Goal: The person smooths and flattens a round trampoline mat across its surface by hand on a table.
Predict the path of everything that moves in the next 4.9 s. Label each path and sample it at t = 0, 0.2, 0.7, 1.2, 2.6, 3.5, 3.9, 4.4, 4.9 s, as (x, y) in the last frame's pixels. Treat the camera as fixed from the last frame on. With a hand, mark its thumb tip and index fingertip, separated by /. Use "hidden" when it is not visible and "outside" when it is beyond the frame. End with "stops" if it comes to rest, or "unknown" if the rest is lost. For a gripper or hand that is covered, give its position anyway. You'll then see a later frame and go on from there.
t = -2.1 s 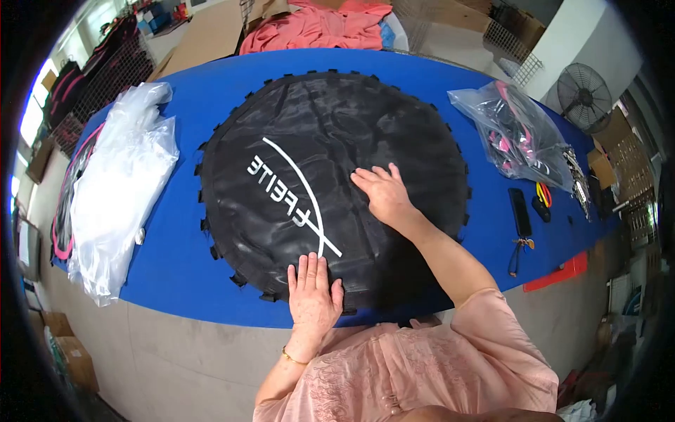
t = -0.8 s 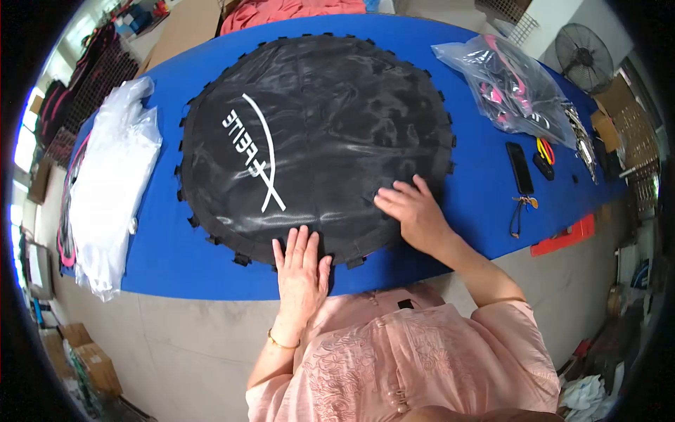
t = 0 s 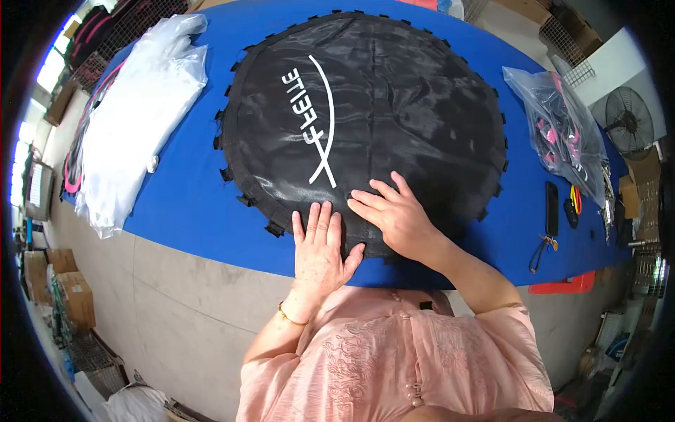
left hand: (361, 246)/(334, 214) (359, 245)/(335, 217) (345, 242)/(330, 222) stops
right hand: (382, 217)/(354, 201) (356, 203)/(327, 187) (384, 233)/(356, 223) (386, 218)/(357, 209) (459, 185)/(452, 159) (423, 177)/(410, 149) (408, 137)/(391, 117) (402, 134)/(381, 113) (382, 122)/(362, 103)

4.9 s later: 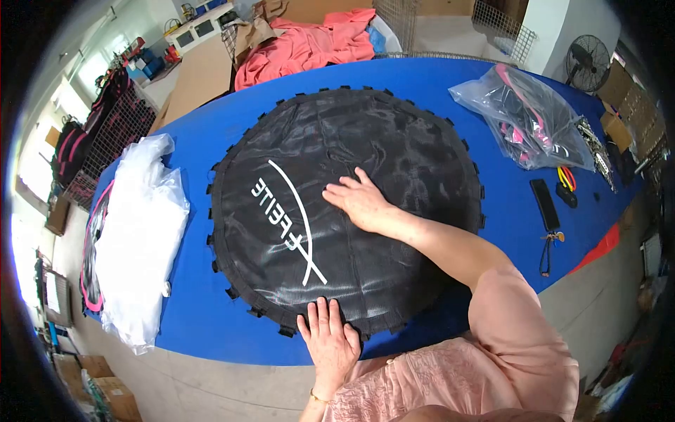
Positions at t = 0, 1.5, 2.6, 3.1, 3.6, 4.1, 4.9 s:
right hand: (349, 204)/(326, 193) (447, 245)/(427, 224) (418, 241)/(390, 223) (382, 212)/(358, 197) (472, 222)/(453, 201) (467, 225)/(452, 204) (472, 231)/(458, 207)

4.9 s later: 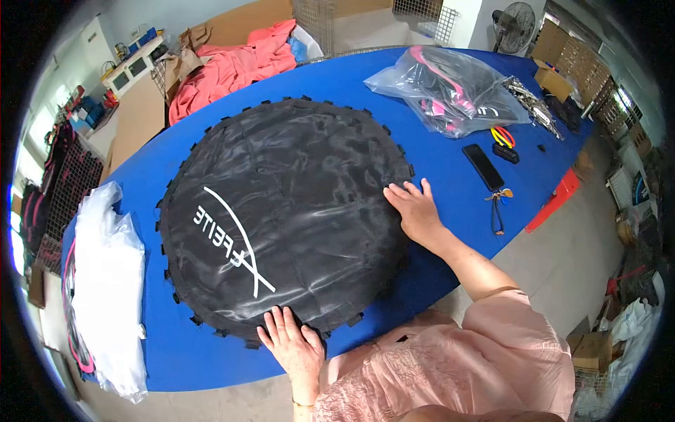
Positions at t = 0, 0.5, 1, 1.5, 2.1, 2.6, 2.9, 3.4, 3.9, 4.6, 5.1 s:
right hand: (408, 209)/(387, 189) (401, 210)/(382, 190) (376, 224)/(353, 205) (375, 223)/(352, 202) (337, 213)/(312, 199) (314, 220)/(289, 210) (337, 249)/(305, 236) (387, 191)/(379, 175) (386, 222)/(387, 200) (393, 226)/(389, 209) (399, 176)/(385, 159)

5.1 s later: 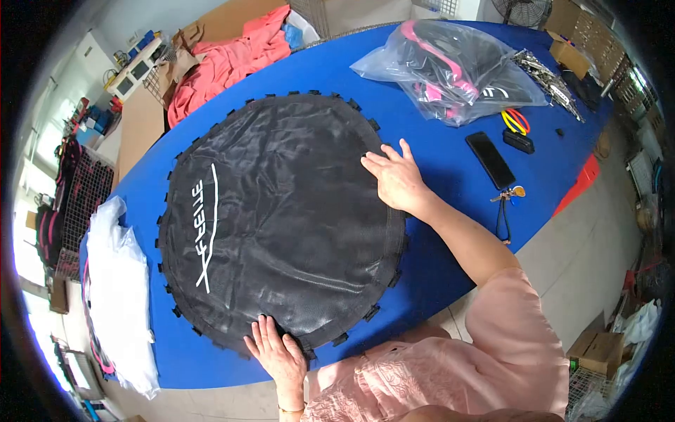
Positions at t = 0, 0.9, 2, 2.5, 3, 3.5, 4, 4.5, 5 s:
small black plastic ring clip: hidden hidden (375, 191) (377, 188) (378, 182) (271, 191) (312, 173) (353, 166) hidden
left hand: (285, 335)/(267, 319) (287, 337)/(269, 317) (285, 336)/(271, 317) (290, 326)/(282, 303) (373, 216)/(379, 185) (270, 223)/(270, 189) (309, 202)/(312, 172) (347, 197)/(353, 167) (265, 192)/(263, 166)
right hand: (383, 177)/(366, 159) (375, 162)/(360, 146) (380, 187)/(379, 181) (392, 175)/(393, 165) (392, 176)/(392, 165) (394, 177)/(392, 167) (385, 173)/(391, 165) stops

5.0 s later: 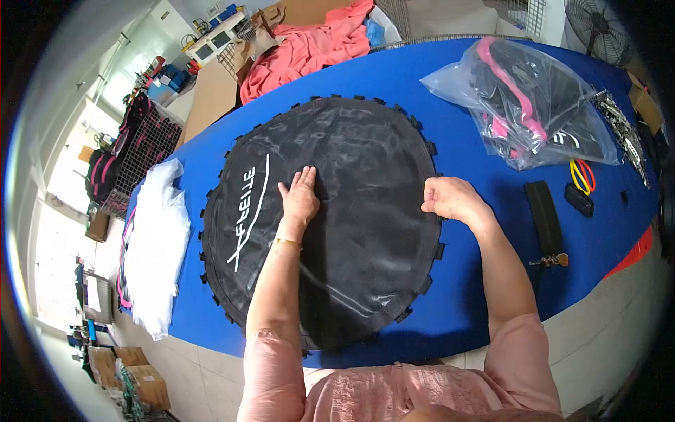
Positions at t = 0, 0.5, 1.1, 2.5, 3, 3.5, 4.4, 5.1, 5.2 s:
small black plastic ring clip: hidden hidden hidden (375, 185) (316, 208) (338, 226) hidden (360, 204) (350, 207)
left hand: (308, 193)/(312, 167) (323, 186)/(329, 161) (327, 180)/(330, 156) (362, 216)/(375, 184) (304, 239)/(315, 206) (323, 261)/(333, 225) (309, 217)/(298, 198) (371, 237)/(359, 206) (360, 238)/(349, 208)
right hand: (424, 208)/(433, 203) (425, 209)/(433, 202) (426, 208)/(435, 201) (425, 207)/(432, 201) (426, 206)/(430, 189) (427, 208)/(429, 187) (390, 247)/(411, 263) (435, 203)/(439, 202) (429, 212)/(437, 212)

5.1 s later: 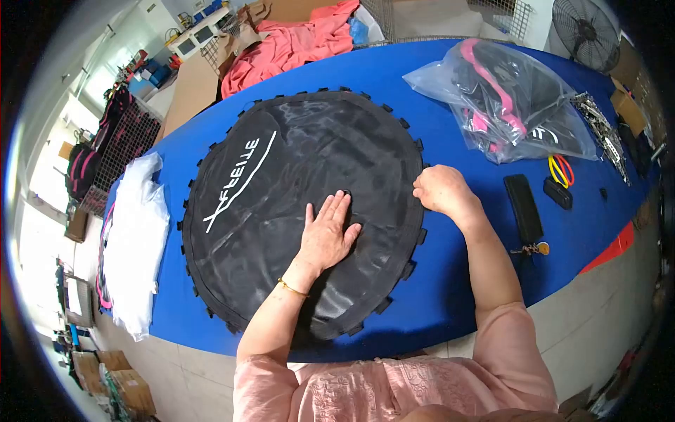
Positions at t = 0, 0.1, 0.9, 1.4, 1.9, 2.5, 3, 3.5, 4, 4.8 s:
small black plastic ring clip: (346, 193) (336, 197) (400, 193) (387, 180) (335, 184) (280, 189) hidden hidden hidden (299, 218)
left hand: (358, 226)/(345, 195) (347, 227)/(335, 198) (397, 219)/(400, 196) (388, 206)/(386, 183) (333, 187)/(325, 167) (289, 205)/(279, 189) (337, 191)/(326, 172) (311, 194)/(302, 178) (241, 226)/(231, 215) (308, 243)/(300, 220)
right hand: (420, 192)/(423, 191) (415, 200)/(421, 201) (420, 190)/(416, 173) stops

